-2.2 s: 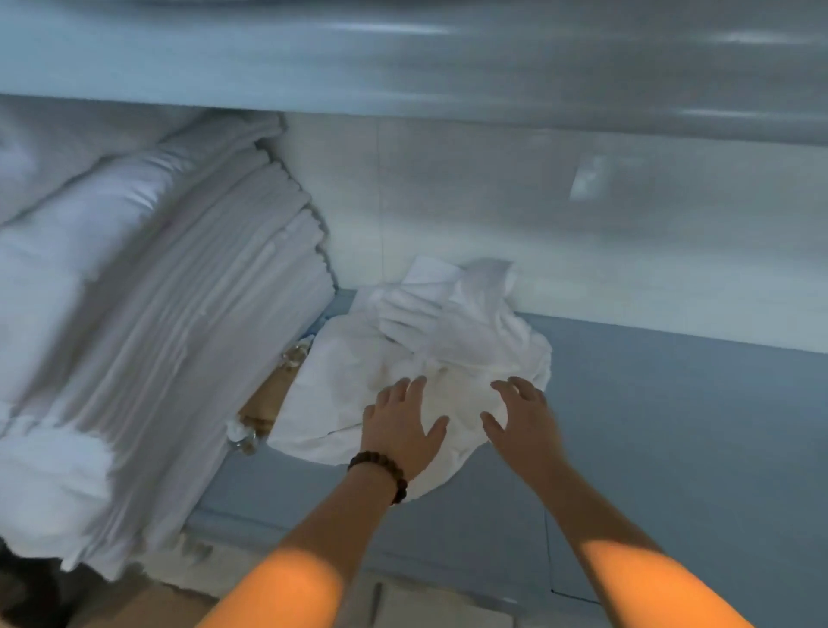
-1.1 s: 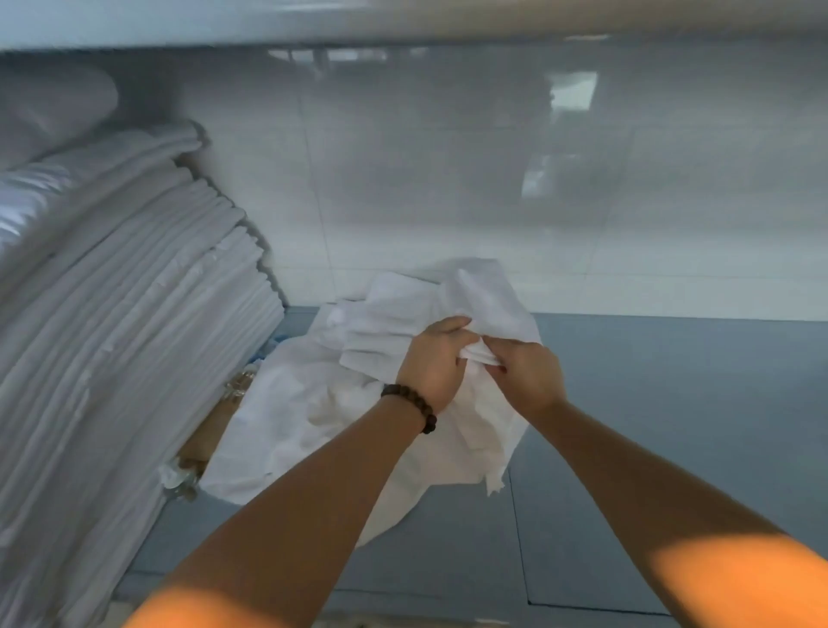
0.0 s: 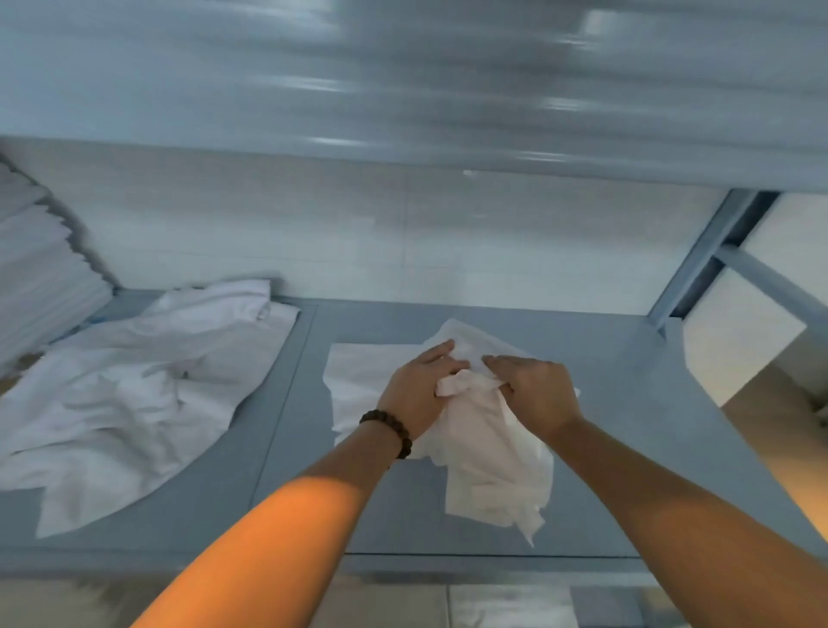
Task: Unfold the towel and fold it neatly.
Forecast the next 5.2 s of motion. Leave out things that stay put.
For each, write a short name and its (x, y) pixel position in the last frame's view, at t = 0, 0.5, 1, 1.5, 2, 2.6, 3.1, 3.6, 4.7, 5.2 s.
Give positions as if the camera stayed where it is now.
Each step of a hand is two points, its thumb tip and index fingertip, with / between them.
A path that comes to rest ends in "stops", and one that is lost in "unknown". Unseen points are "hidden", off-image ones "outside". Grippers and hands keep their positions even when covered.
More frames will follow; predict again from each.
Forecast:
white towel: (466, 421) (449, 454) (464, 465) (502, 483) (489, 536) (566, 533) (618, 566) (557, 540) outside outside
left hand: (451, 379)/(465, 363) (391, 480)/(405, 460) (490, 488)/(472, 420) (491, 450)/(504, 426) (411, 432)/(421, 463) (471, 381)/(497, 395) (568, 408)/(577, 406) (455, 403)/(475, 361) (658, 583)/(635, 515) unknown
right hand: (504, 388)/(488, 367) (446, 497)/(436, 471) (541, 453)/(515, 420) (527, 427)/(520, 418) (507, 409)/(490, 392) (679, 392)/(661, 368) (637, 414)/(629, 387) (609, 431)/(606, 423) outside outside

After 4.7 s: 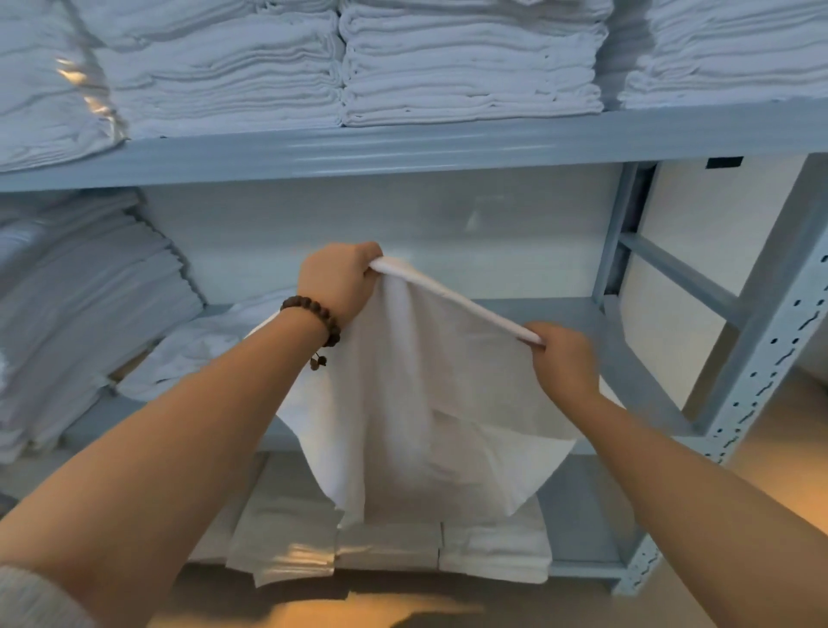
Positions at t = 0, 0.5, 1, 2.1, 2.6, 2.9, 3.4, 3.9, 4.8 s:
white towel: (427, 401) (426, 406) (408, 442) (439, 401) (446, 412) (433, 414) (429, 414) (435, 410) (438, 409)
left hand: (368, 260)/(375, 257) (320, 216)/(315, 233) (324, 305)/(320, 304) (388, 310)/(378, 308) (405, 342)/(408, 331) (469, 377)/(457, 358) (468, 377)/(457, 358) (470, 377)/(460, 358) (470, 379)/(467, 371)
right hand: (535, 336)/(522, 335) (567, 211)/(541, 217) (521, 305)/(505, 312) (489, 316)/(500, 308) (482, 350)/(496, 348) (485, 344)/(493, 339) (526, 366)/(546, 352) (542, 329)/(545, 333) (545, 391)/(557, 388)

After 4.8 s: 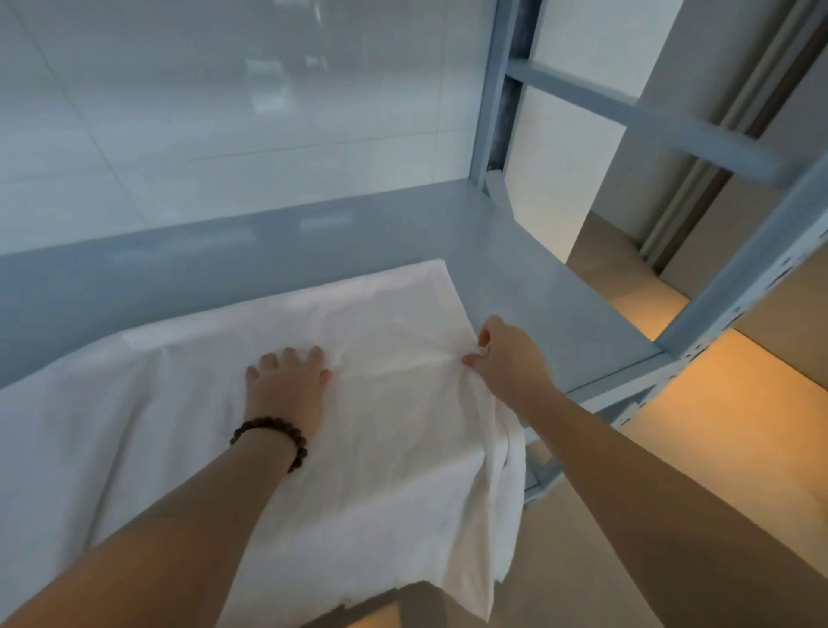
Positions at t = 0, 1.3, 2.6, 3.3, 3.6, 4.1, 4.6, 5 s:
white towel: (272, 453) (264, 475) (277, 473) (269, 464) (271, 464) (277, 462) (272, 463) (268, 466)
left hand: (326, 366)/(316, 347) (359, 411)/(313, 369) stops
right hand: (464, 355)/(484, 346) (511, 440)/(516, 455) (522, 435)/(545, 443) (505, 455)/(512, 461) (506, 455)/(504, 449) (536, 456)/(517, 435) (536, 431)/(535, 441) (525, 426)/(526, 437)

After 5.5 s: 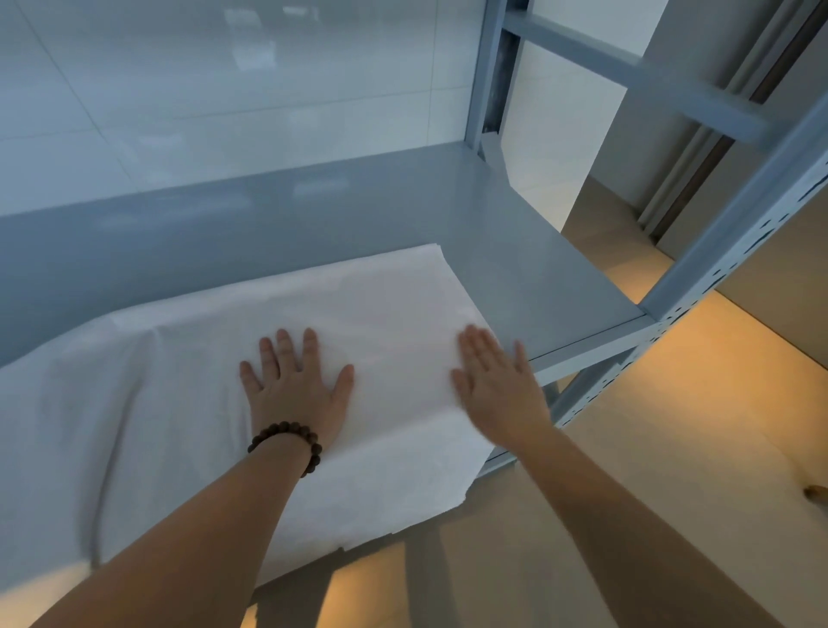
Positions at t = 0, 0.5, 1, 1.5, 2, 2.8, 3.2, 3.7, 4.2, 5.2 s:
white towel: (259, 421) (265, 430) (271, 428) (246, 429) (230, 432) (251, 437) (255, 424) (264, 422) (262, 432) (288, 423)
left hand: (344, 364)/(306, 328) (305, 389)/(284, 346) (144, 450)/(154, 417) (20, 461)/outside (103, 431)/(72, 393) (167, 376)/(148, 335) (103, 452)/(49, 430) (48, 502)/(46, 500) (78, 458)/(41, 435) (251, 363)/(234, 329)
right hand: (457, 365)/(465, 328) (403, 375)/(409, 333) (194, 370)/(213, 328) (180, 380)/(207, 331) (174, 388)/(203, 334) (192, 372)/(197, 331) (240, 352)/(242, 312) (243, 352)/(248, 314) (245, 352)/(254, 312) (253, 334)/(247, 305)

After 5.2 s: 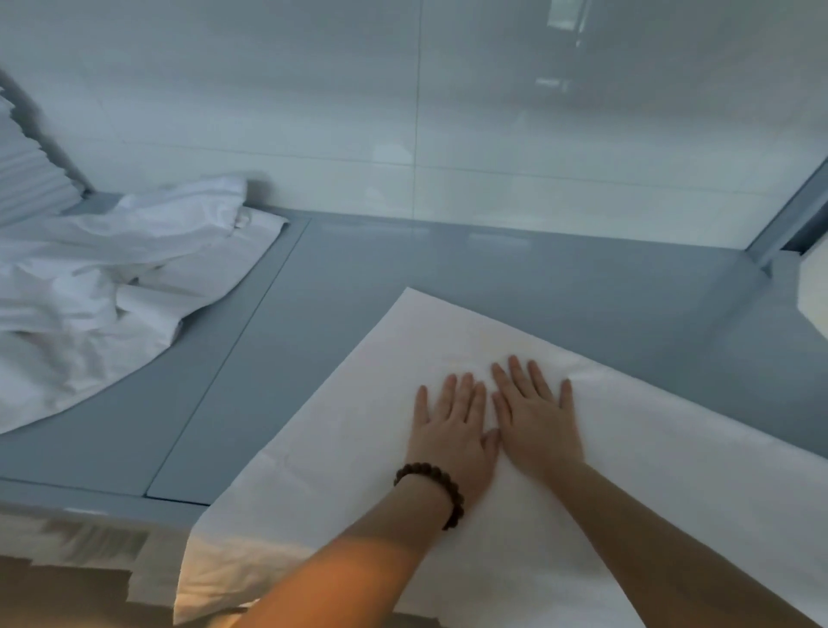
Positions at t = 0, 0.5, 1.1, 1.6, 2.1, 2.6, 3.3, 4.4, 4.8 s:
white towel: (505, 499) (495, 498) (521, 490) (459, 462) (454, 449) (449, 452) (456, 445) (479, 426) (477, 405)
left hand: (495, 423)/(482, 379) (514, 435)/(468, 371) (489, 421)/(443, 367) (447, 404)/(409, 367) (450, 404)/(410, 365) (452, 406)/(410, 366) (459, 383)/(424, 344) (461, 434)/(435, 378) (468, 380)/(443, 335)
right hand: (497, 391)/(496, 359) (560, 336)/(563, 314) (529, 438)/(547, 395) (446, 374)/(439, 343) (529, 398)/(530, 360) (570, 462)/(573, 415) (493, 425)/(502, 386) (481, 421)/(491, 381) (485, 367)/(494, 336)

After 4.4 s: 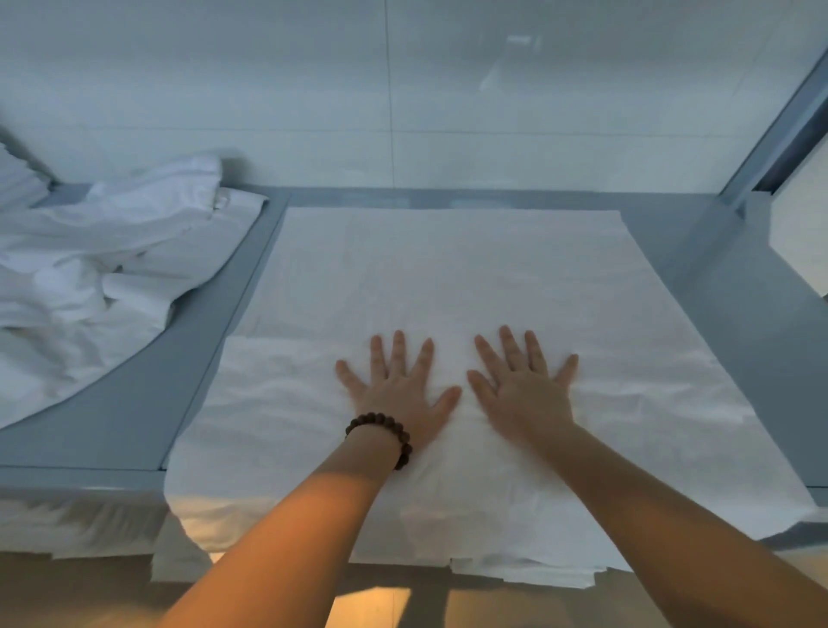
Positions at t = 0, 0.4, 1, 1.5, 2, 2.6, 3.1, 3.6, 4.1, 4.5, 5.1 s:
white towel: (472, 375) (469, 358) (476, 363) (449, 365) (456, 362) (474, 366) (480, 358) (487, 360) (474, 363) (468, 352) (471, 349)
left hand: (456, 384)/(426, 336) (459, 335)/(431, 295) (329, 316)/(298, 292) (475, 375)/(451, 334) (552, 415)/(529, 365) (458, 425)/(427, 372) (463, 386)/(434, 343) (304, 389)/(270, 356) (452, 435)/(425, 379) (445, 411)/(424, 359) (396, 514)/(408, 429)
right hand: (473, 370)/(480, 334) (474, 321)/(480, 291) (474, 334)/(478, 303) (572, 332)/(578, 302) (601, 383)/(599, 346) (510, 416)/(521, 372) (496, 375)/(510, 337) (496, 376)/(507, 338) (485, 448)/(485, 398) (525, 450)/(525, 401) (535, 527)/(537, 428)

